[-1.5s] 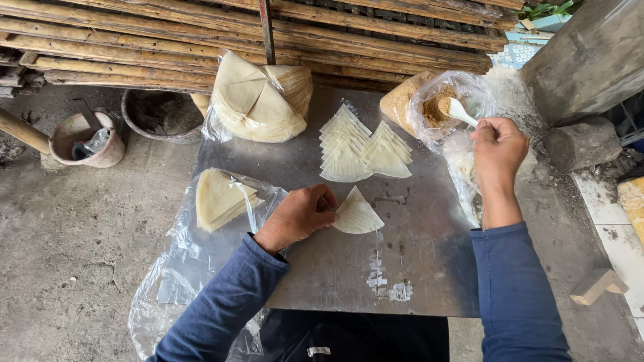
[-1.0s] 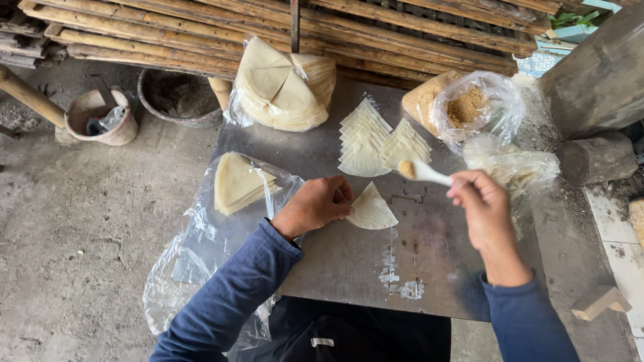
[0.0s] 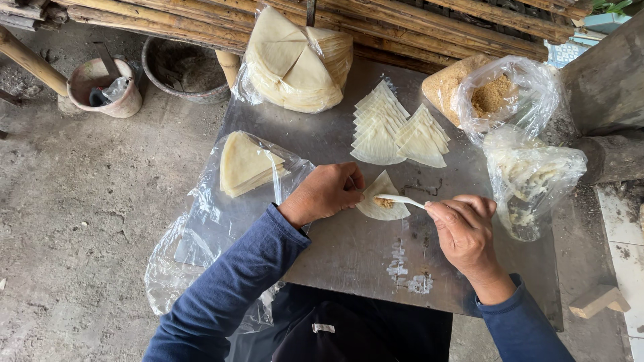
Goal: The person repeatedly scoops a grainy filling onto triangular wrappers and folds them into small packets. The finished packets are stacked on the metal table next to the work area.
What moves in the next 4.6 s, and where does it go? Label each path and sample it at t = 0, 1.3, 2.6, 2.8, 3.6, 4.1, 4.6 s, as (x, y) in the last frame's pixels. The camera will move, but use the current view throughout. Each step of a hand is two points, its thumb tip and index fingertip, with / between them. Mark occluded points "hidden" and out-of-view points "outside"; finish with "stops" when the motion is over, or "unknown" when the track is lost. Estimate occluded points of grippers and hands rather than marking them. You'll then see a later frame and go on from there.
white plastic spoon: (399, 199) (515, 100) (389, 221) (395, 220) (511, 103) (489, 103) (489, 103)
left hand: (359, 197)/(357, 187) (359, 198)/(356, 187) (357, 196)/(357, 188) (358, 196)/(357, 188) (363, 187)/(362, 184) (366, 197)/(365, 188) (372, 203)/(371, 190)
right hand: (428, 211)/(428, 204) (539, 140)/(533, 135) (415, 247)/(413, 238) (422, 247)/(418, 237) (523, 127)/(528, 110) (409, 224)/(405, 214) (405, 209)/(403, 202)

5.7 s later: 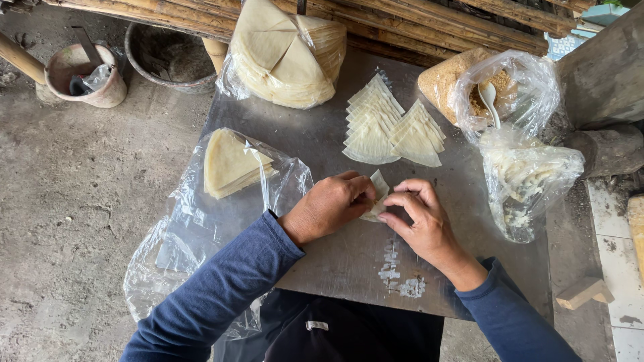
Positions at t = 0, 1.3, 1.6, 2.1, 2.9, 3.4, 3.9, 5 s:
triangular pastry wrapper: (376, 199) (378, 194) (379, 191) (377, 191) (379, 189) (378, 187) stops
left hand: (369, 207)/(368, 199) (366, 226)/(374, 203) (369, 212)/(373, 201) (365, 203)/(375, 190) (373, 186)/(370, 180) (371, 197)/(367, 193) (371, 191)/(370, 176) (368, 191)/(362, 184)
right hand: (380, 218)/(387, 204) (384, 216)/(382, 206) (378, 225)/(381, 207) (387, 204)/(382, 196) (381, 207)/(381, 198) (383, 200)/(386, 190) (377, 201)/(378, 188) (379, 192)/(379, 184)

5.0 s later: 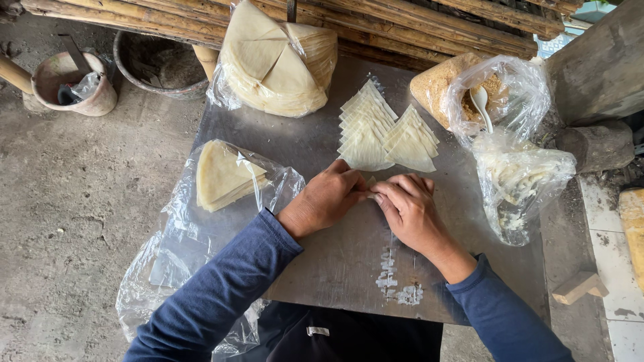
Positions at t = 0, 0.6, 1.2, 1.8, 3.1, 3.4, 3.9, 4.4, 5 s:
triangular pastry wrapper: (365, 153) (365, 153) (365, 153) (365, 153) (365, 153) (365, 153) (369, 149) (406, 116) (367, 202)
left hand: (364, 197)/(358, 190) (362, 184)/(360, 179) (354, 201)/(364, 195) (365, 190)/(365, 179) (352, 155)/(344, 148) (353, 151)/(348, 147) (360, 151)/(351, 147) (358, 160)/(356, 155) (360, 175)/(352, 171)
right hand: (375, 198)/(375, 189) (377, 193)/(376, 182) (377, 215)/(375, 196) (372, 205)/(377, 175) (375, 278)/(376, 270) outside/(350, 351) (369, 167)/(374, 147) (412, 107)/(412, 105) (368, 216)/(375, 194)

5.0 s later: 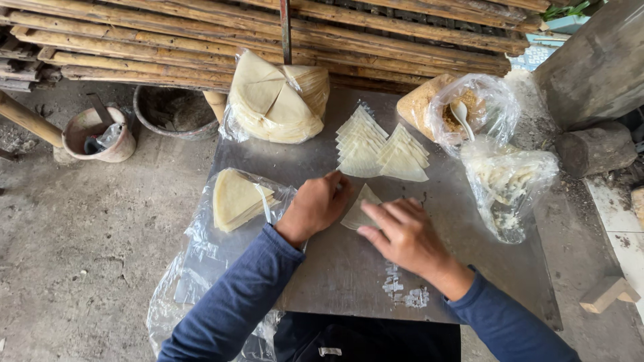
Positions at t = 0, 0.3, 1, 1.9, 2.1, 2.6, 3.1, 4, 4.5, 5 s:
white plastic spoon: (463, 118) (465, 117) (464, 120) (423, 169) (387, 202) (370, 213) (366, 215) (461, 124) stops
left hand: (353, 186)/(346, 184) (354, 219)/(339, 209) (345, 219)/(340, 212) (337, 217)/(335, 206) (338, 220)/(335, 205) (337, 222)/(333, 206) (334, 223)/(333, 208) (344, 213)/(346, 206) (344, 217)/(343, 206) (347, 225)/(350, 215)
right hand: (364, 223)/(367, 202) (473, 134)/(482, 124) (482, 126)/(482, 126) (449, 177)/(443, 174) (416, 204)/(410, 202) (401, 223)/(395, 213) (397, 229)/(389, 218) (446, 149)/(460, 130) (378, 227)/(376, 220) (381, 217)/(371, 212)

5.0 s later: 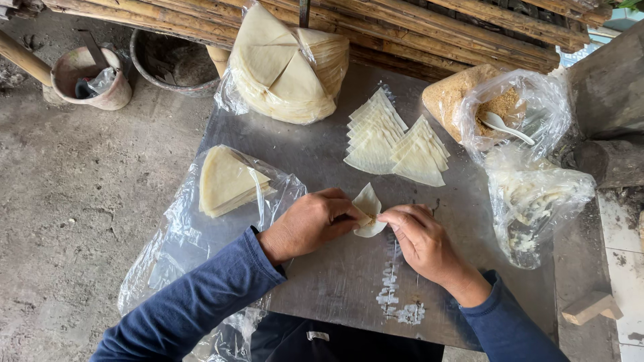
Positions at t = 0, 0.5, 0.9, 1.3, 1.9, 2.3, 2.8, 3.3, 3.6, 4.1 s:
triangular pastry wrapper: (368, 213) (368, 212) (369, 210) (369, 209) (369, 207) (369, 205) (367, 205) (365, 201) stops
left hand: (355, 228)/(358, 215) (357, 231)/(359, 220) (358, 232)/(363, 216) (358, 239)/(363, 222) (359, 228)/(366, 212) (362, 211)/(364, 201) (360, 206)/(354, 198) (355, 209)/(351, 202) (358, 210)/(356, 203) (361, 206)/(355, 196)
right hand: (392, 222)/(383, 215) (378, 226)/(378, 211) (372, 230)/(373, 219) (374, 238)/(369, 223) (371, 231)/(373, 217) (378, 212)/(376, 206) (366, 226)/(369, 218) (365, 221)/(370, 214) (366, 215)/(367, 205) (369, 208)/(369, 200)

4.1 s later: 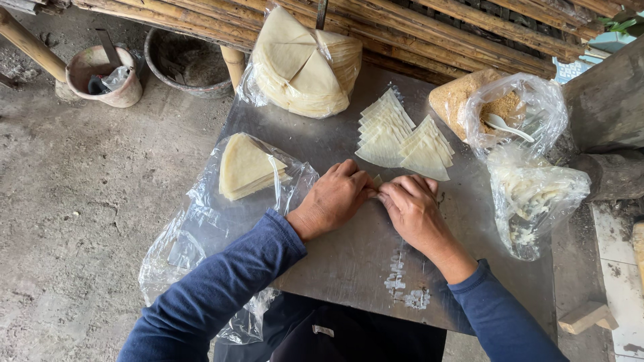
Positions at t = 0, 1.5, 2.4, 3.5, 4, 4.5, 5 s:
triangular pastry wrapper: (426, 162) (426, 162) (426, 162) (426, 162) (426, 162) (453, 154) (391, 189)
left hand: (372, 194)/(365, 185) (363, 203)/(371, 193) (378, 197)/(377, 177) (367, 176)/(368, 168) (368, 179)/(368, 170) (371, 186)/(373, 179) (371, 188)/(369, 182)
right hand: (379, 196)/(379, 189) (383, 213)/(382, 198) (387, 194)/(388, 183) outside/(349, 352) (427, 174)/(427, 168) (464, 149)/(464, 146) (386, 217)/(384, 207)

